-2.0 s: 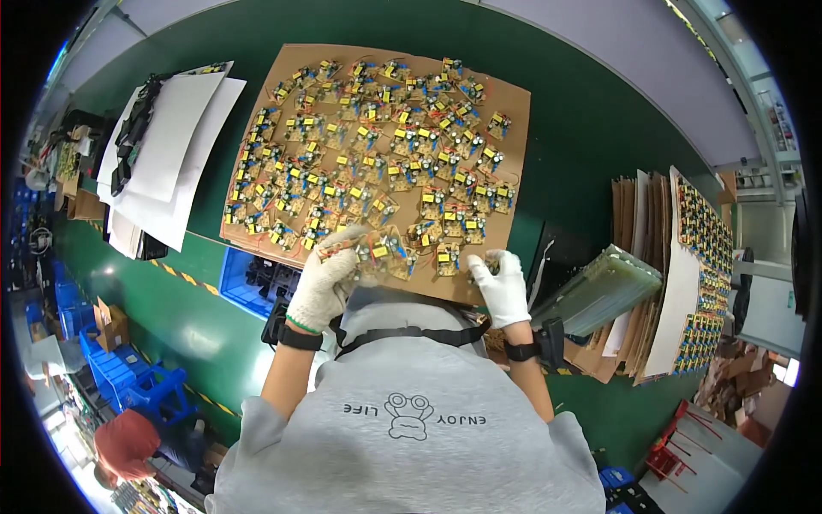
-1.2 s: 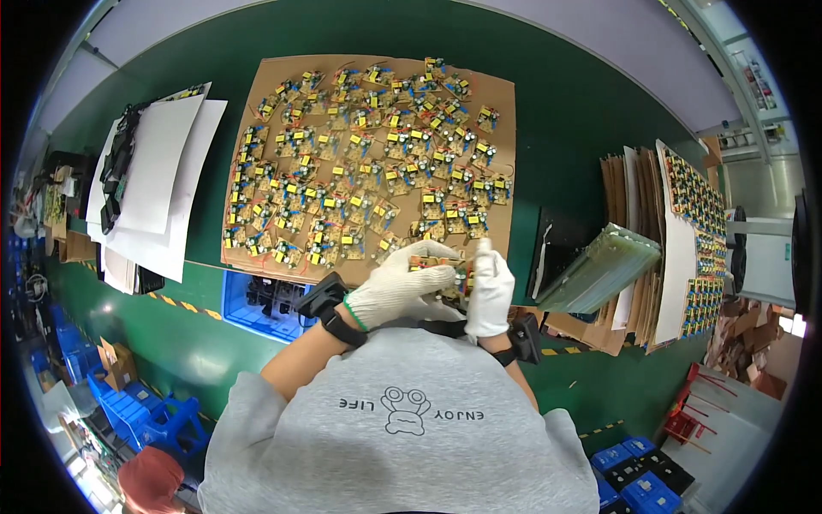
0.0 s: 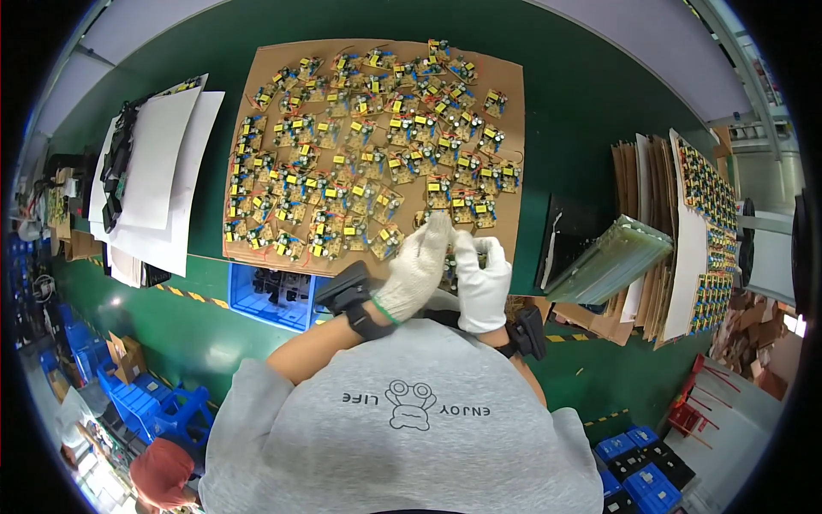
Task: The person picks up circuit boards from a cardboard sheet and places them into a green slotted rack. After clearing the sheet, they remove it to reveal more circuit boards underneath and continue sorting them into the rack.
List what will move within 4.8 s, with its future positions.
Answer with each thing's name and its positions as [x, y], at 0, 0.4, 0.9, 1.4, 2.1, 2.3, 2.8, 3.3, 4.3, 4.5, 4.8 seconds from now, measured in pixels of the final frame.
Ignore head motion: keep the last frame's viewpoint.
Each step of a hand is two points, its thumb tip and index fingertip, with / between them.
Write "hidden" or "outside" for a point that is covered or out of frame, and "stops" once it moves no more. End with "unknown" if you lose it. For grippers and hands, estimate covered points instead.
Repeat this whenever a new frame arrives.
strip of yellow circuit boards: [444, 257] [423, 254] hidden hidden hidden hidden hidden hidden hidden hidden hidden
small yellow circuit board: hidden hidden hidden hidden hidden hidden hidden hidden [437, 277] [423, 278] [406, 272]
small yellow circuit board: hidden [499, 265] [500, 248] [500, 247] [495, 244] [493, 244] stops
left hand: [440, 223]/[458, 243] [408, 205]/[432, 239] [392, 261]/[371, 240] [397, 277]/[365, 270] [393, 267]/[359, 242] [394, 266]/[360, 241] [399, 259]/[360, 236] [398, 256]/[364, 229] [426, 262]/[420, 235] [384, 265]/[372, 232] [362, 264]/[339, 229]
right hand: [469, 237]/[462, 248] [522, 222]/[497, 245] [503, 233]/[520, 221] [506, 236]/[516, 227] [470, 272]/[507, 228] [466, 267]/[506, 227] [430, 264]/[477, 211] [450, 263]/[505, 220] [419, 283]/[432, 247] [408, 294]/[422, 258] [398, 291]/[406, 252]

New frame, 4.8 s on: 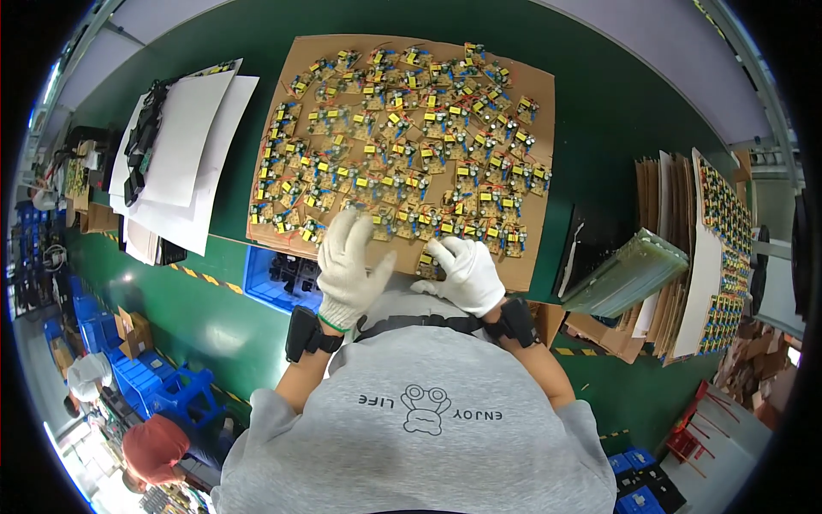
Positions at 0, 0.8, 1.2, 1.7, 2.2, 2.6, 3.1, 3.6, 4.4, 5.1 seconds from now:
strip of yellow circuit boards: hidden hidden [699, 312] [660, 309] [646, 286] [625, 299] [621, 296] [573, 293] [635, 287] [637, 294]
left hand: [386, 255]/[367, 218] [350, 207]/[336, 185] [360, 179]/[340, 161] [431, 185]/[419, 160] [461, 194]/[452, 168] [457, 205]/[446, 183] [485, 211]/[478, 186] [579, 305]/[588, 275] [566, 275]/[556, 257] [554, 275]/[548, 259]
right hand: [420, 285]/[431, 246] [699, 291]/[714, 304] [697, 301]/[703, 314] [658, 299]/[666, 301] [639, 279]/[648, 289] [621, 293]/[626, 298] [628, 289]/[628, 293] [562, 297]/[591, 286] [628, 286]/[634, 288] [648, 299]/[646, 296]

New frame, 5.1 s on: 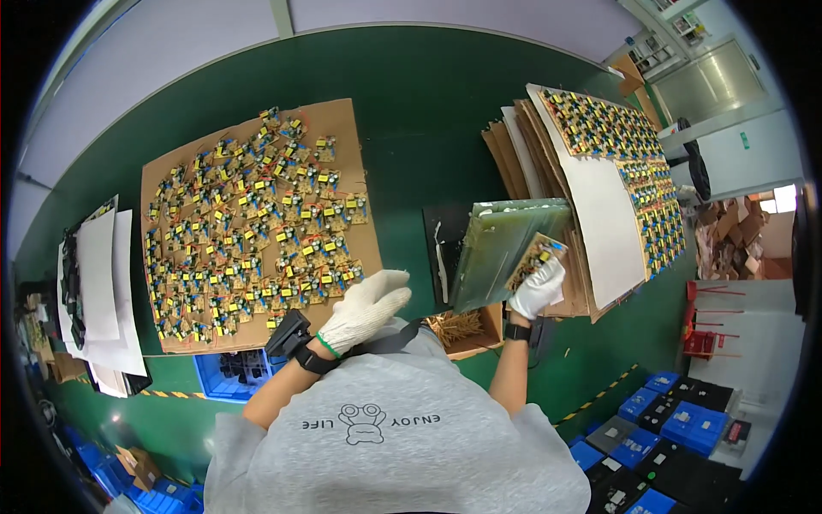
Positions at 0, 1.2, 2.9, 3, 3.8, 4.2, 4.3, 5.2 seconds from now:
strip of yellow circuit boards: [536, 262] [524, 309] [346, 228] [323, 227] [281, 206] hidden hidden hidden
small yellow circuit board: hidden hidden [372, 203] [372, 203] [357, 173] [372, 209] hidden hidden
left hand: [404, 293]/[401, 278] [522, 366]/[522, 297] [347, 245]/[321, 198] [346, 237]/[315, 193] [304, 212]/[234, 183] [328, 240]/[286, 181] [337, 228]/[320, 172] [193, 137]/[148, 136]
right hand: [548, 261]/[548, 258] [555, 328]/[539, 310] [368, 173]/[361, 200] [366, 166]/[364, 196] [365, 163]/[367, 149] [387, 172]/[388, 165] [372, 190]/[363, 189] [328, 109]/[344, 98]

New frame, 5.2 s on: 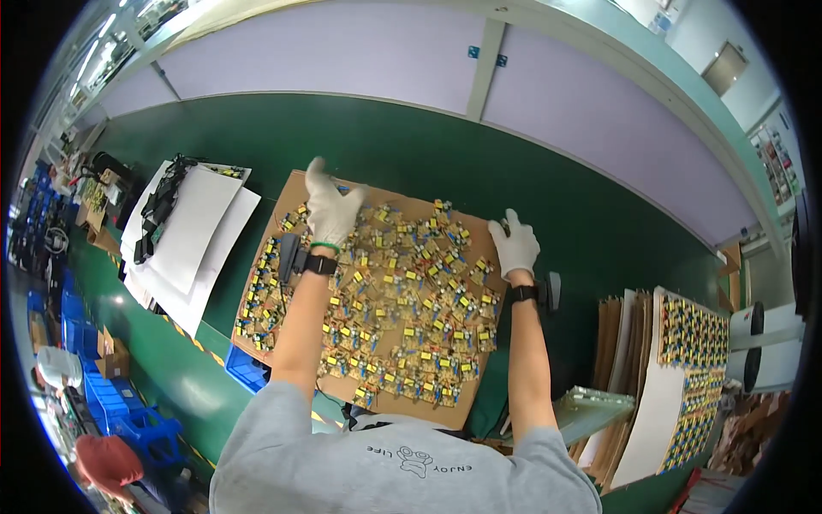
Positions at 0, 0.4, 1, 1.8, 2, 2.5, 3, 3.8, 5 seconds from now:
strip of yellow circuit boards: hidden hidden [669, 324] [654, 311] [648, 331] [570, 436] [587, 427] [575, 418] [588, 425]
left hand: [362, 184]/[317, 154] [410, 190]/[401, 157] [411, 203]/[407, 159] [392, 230]/[369, 192] [384, 270]/[362, 235] [460, 352]/[462, 319] [467, 371]/[472, 343] [512, 457]/[535, 434] [495, 426]/[515, 382]
right hand: [489, 223]/[505, 216] [499, 232]/[508, 228] [484, 301]/[496, 292] [638, 296]/[655, 306] [639, 316]/[648, 309] [559, 431]/[567, 432] [586, 424]/[585, 426] [587, 413]/[581, 411] [579, 417]/[582, 420]

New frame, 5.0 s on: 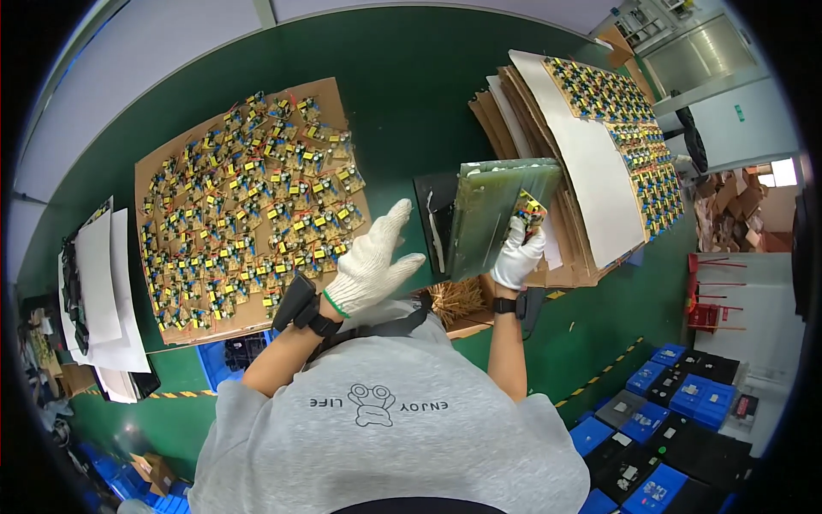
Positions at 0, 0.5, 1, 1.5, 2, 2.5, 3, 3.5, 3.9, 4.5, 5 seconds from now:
strip of yellow circuit boards: [525, 217] [525, 213] [514, 221] [374, 246] [247, 273] [124, 275] [115, 241] [120, 185] [135, 200] [132, 187] hidden
small yellow circuit board: hidden hidden hidden hidden hidden hidden hidden [158, 143] [179, 146] hidden hidden
left hand: [416, 262]/[404, 204] [421, 262]/[411, 211] [437, 281]/[434, 236] [386, 241]/[391, 221] [243, 279]/[259, 248] [116, 279]/[127, 259] [104, 251]/[117, 235] [110, 189]/[121, 179] [131, 182]/[146, 182] [108, 187]/[134, 187] [138, 128]/[149, 139]
right hand: [514, 217]/[522, 221] [530, 209]/[531, 214] [534, 212]/[528, 211] [439, 211]/[447, 194] [303, 209]/[313, 246] [159, 139]/[173, 128] [148, 171]/[157, 162] [138, 141]/[150, 151] [168, 153]/[178, 139] [123, 164]/[144, 171] [168, 141]/[176, 137]

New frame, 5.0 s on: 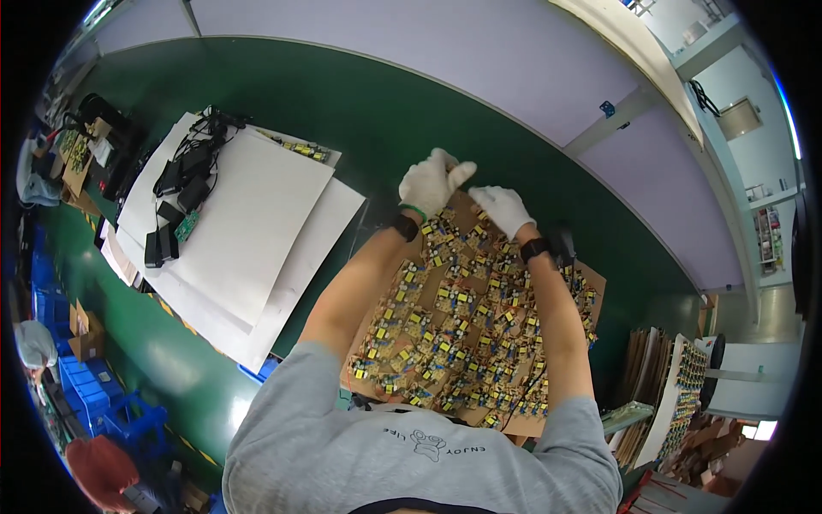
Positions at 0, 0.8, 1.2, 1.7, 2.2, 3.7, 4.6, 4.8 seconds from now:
left hand: [468, 157]/[447, 164] [433, 202]/[420, 180] [409, 214]/[403, 198] [449, 197]/[440, 185] [453, 194]/[456, 190] [383, 202]/[365, 176] [390, 390]/[355, 374] [461, 386]/[447, 365]
right hand: [473, 198]/[470, 194] [443, 228]/[454, 225] [430, 237]/[433, 227] [520, 288]/[522, 279] [551, 357]/[551, 352] [591, 419]/[593, 415] [662, 336]/[667, 342] [664, 345]/[661, 343]

